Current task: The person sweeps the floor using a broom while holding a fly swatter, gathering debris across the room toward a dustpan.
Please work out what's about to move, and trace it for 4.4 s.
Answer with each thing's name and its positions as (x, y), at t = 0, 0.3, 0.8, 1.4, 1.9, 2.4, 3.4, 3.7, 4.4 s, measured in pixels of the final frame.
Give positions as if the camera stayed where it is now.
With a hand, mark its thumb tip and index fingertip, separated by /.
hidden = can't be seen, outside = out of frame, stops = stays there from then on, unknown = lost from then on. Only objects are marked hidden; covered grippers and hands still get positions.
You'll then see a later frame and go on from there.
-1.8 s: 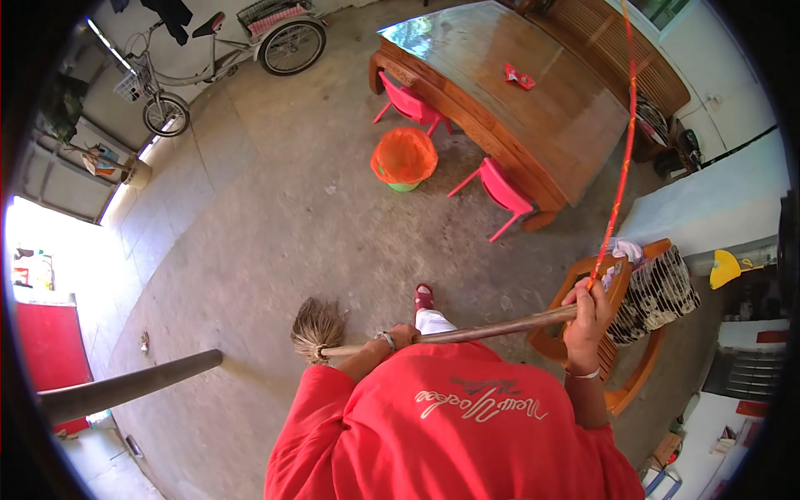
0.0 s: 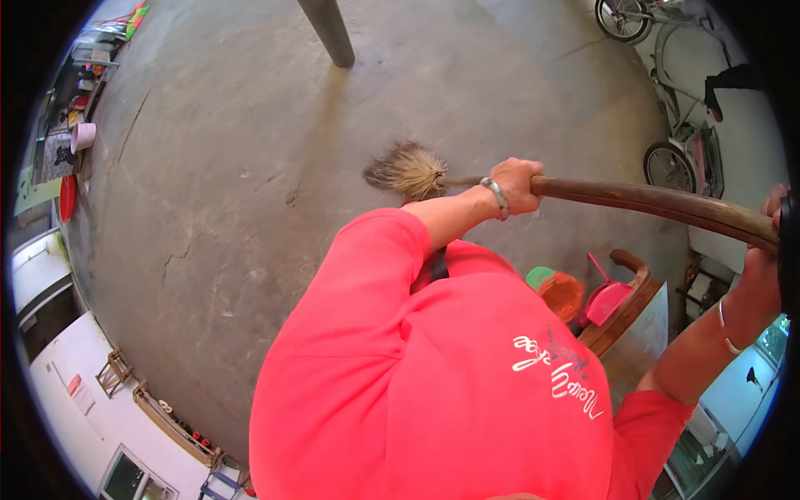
straw broom with wooden handle: (478, 181) (493, 108) (391, 123) (539, 127) (513, 120) (504, 38) outside (487, 26) outside
red and yellow fly swatter: hidden hidden hidden (763, 277) (729, 270) (723, 173) (666, 62) (739, 110) hidden
left hand: (537, 188)/(535, 183) (551, 122)/(551, 117) (443, 126)/(445, 123) (567, 170)/(568, 166) (524, 170)/(526, 172) (524, 81)/(525, 82) (471, 19)/(472, 21) (511, 71)/(514, 77) (494, 22)/(496, 19)

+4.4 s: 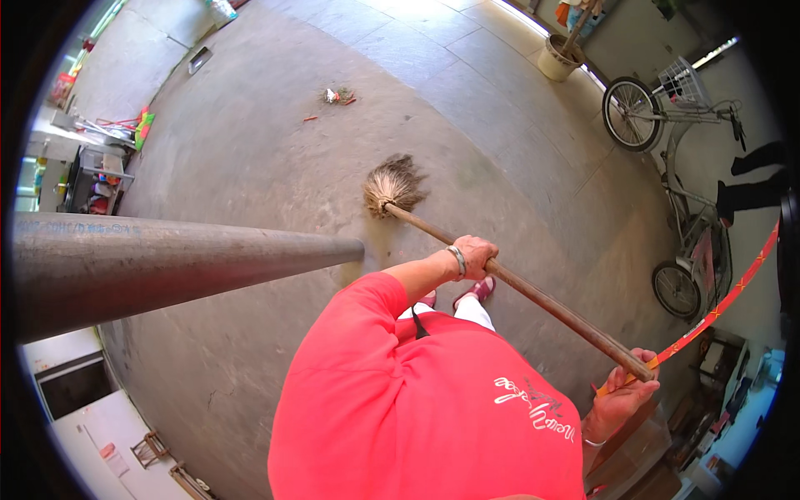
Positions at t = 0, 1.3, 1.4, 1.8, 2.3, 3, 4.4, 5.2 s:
straw broom with wooden handle: (448, 239) (324, 140) (319, 138) (309, 152) (350, 142) (336, 125) (331, 120) (312, 153)
red and yellow fly swatter: (742, 282) outside outside outside outside outside (410, 40) (466, 57)
left hand: (484, 267)/(487, 262) (353, 126)/(348, 134) (347, 126)/(342, 133) (335, 136)/(332, 140) (334, 137)/(335, 142) (312, 127)/(314, 129) (300, 119)/(303, 122) (328, 131)/(328, 137)
right hand: (659, 374)/(648, 350) (568, 84)/(567, 63) (555, 75)/(553, 55) (527, 43)/(522, 24) (509, 15)/(501, 3) (462, 16)/(459, 9) (459, 63)/(457, 63) (531, 80)/(534, 84)

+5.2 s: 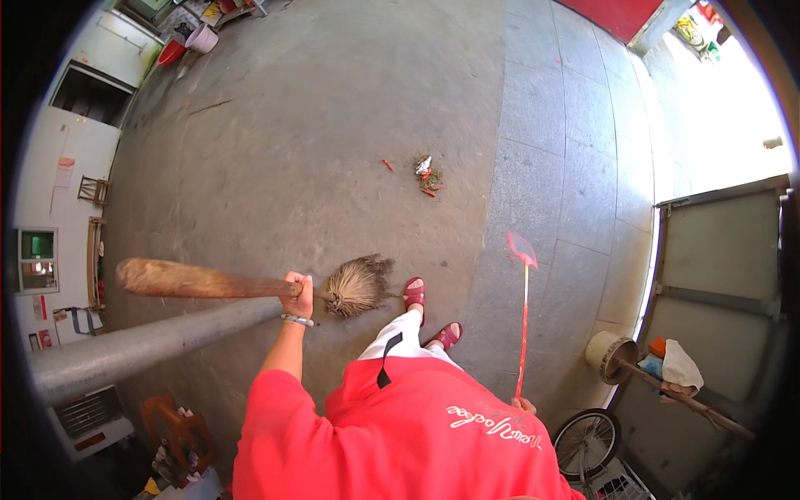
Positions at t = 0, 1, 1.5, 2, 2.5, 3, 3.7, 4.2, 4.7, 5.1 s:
straw broom with wooden handle: (275, 289) (279, 283) (262, 274) (295, 296) (311, 261) (251, 140) (299, 108) (293, 109) (290, 130) (304, 169)
red and yellow fly swatter: (525, 306) (538, 104) (483, 32) (469, 0) outside outside outside outside outside outside
left hand: (310, 275)/(304, 282) (309, 270)/(303, 277) (292, 254)/(289, 261) (274, 302)/(276, 307) (304, 260)/(302, 264) (221, 123)/(219, 127) (284, 101)/(284, 109) (265, 108)/(268, 113) (244, 132)/(251, 136) (211, 170)/(221, 171)
right hand: (516, 395)/(512, 400) (563, 296)/(569, 274) (532, 153)/(531, 132) (503, 78)/(500, 60) (535, 60)/(535, 45) (573, 46)/(575, 28) outside outside outside outside

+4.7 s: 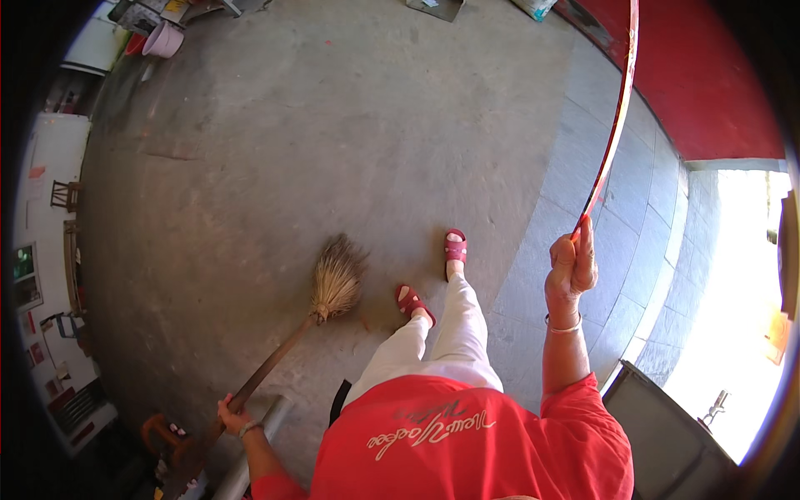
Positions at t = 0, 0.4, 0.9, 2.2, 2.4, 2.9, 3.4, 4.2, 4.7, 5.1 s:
straw broom with wooden handle: (259, 376) (276, 367) (286, 357) (265, 282) (364, 286) (417, 290) (424, 91) (489, 103) (442, 311) (479, 248)
red and yellow fly swatter: (624, 100) (564, 80) (526, 76) (520, 71) outside hidden hidden hidden hidden outside
left hand: (219, 401)/(225, 398) (206, 429)/(214, 425) (199, 444)/(205, 441) (290, 283)/(290, 288) (365, 293)/(358, 289) (425, 297)/(421, 289) (469, 153)/(466, 148) (468, 181)/(471, 191) (384, 357)/(392, 359) (416, 277)/(422, 277)
right hand: (567, 239)/(584, 218) (532, 170)/(543, 153) (508, 140)/(515, 123) (559, 269)/(551, 253) (608, 255)/(598, 238) (744, 242)/(695, 200) (758, 253)/(742, 237) outside/(624, 477) unknown

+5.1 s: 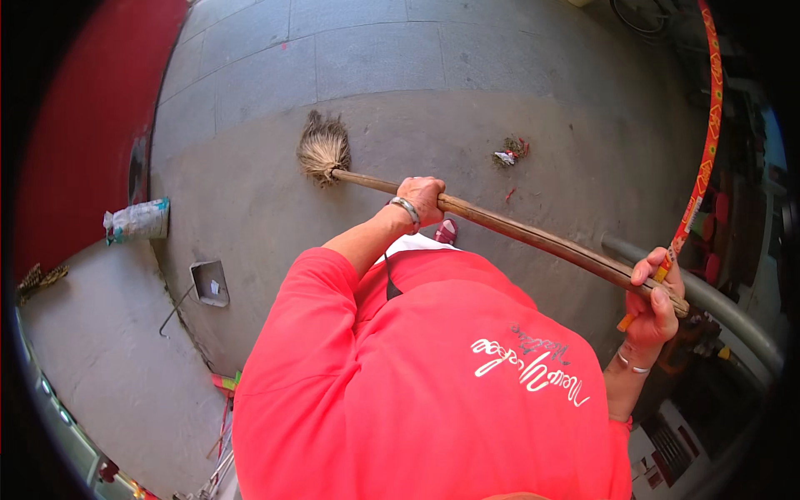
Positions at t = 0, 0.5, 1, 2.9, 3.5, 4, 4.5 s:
straw broom with wooden handle: (392, 189) (513, 208) (472, 138) (577, 198) (552, 244) (518, 228) (501, 146)
red and yellow fly swatter: (714, 125) (722, 433) (712, 259) (702, 358) (657, 452) (697, 364) (744, 272)
left hand: (442, 202)/(440, 196) (536, 255)/(542, 251) (488, 176)/(491, 167) (565, 228)/(569, 224) (545, 283)/(553, 278) (511, 258)/(517, 252) (500, 151)/(499, 145)
right hand: (668, 290)/(661, 251) (671, 463)/(689, 426) (622, 347)/(628, 324) (632, 375)/(640, 363) (630, 458)/(639, 437) (624, 410)/(627, 386) (715, 300)/(708, 278)

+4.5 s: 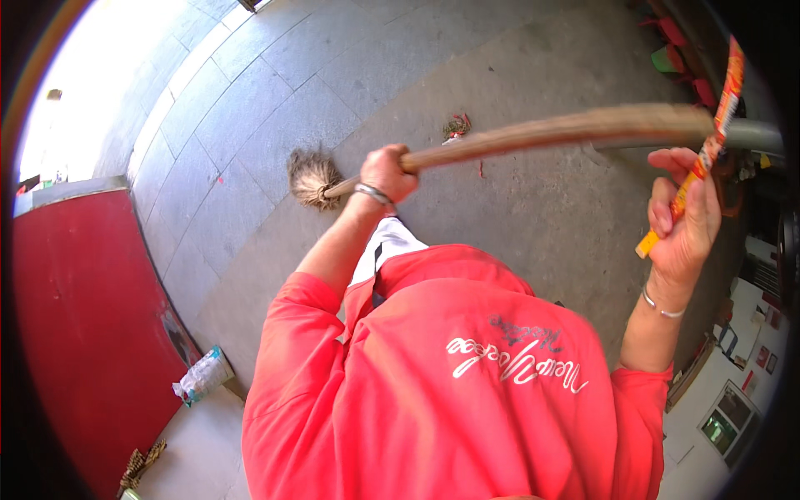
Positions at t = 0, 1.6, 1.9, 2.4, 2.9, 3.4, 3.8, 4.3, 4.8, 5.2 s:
straw broom with wooden handle: (412, 161) (306, 215) (333, 207) (260, 272) (257, 252) (247, 236) (257, 216) (260, 218) (220, 227) (304, 168)
red and yellow fly swatter: (722, 119) hidden hidden outside outside outside (279, 36) (279, 79) (267, 1) hidden
left hand: (414, 167)/(411, 161) (394, 208)/(390, 198) (382, 194)/(376, 188) (272, 232)/(272, 242) (247, 251)/(250, 258) (238, 259)/(240, 266) (221, 265)/(225, 271) (212, 266)/(218, 270) (234, 188)/(234, 195) (330, 125)/(324, 126)
right hand: (704, 183)/(683, 158) (733, 214)/(660, 99) (698, 171)/(638, 110) (542, 119)/(515, 102) (410, 63)/(403, 34) (326, 64)/(316, 41) (319, 76)/(310, 62) (324, 92)/(316, 86) (349, 53)/(339, 37) unknown

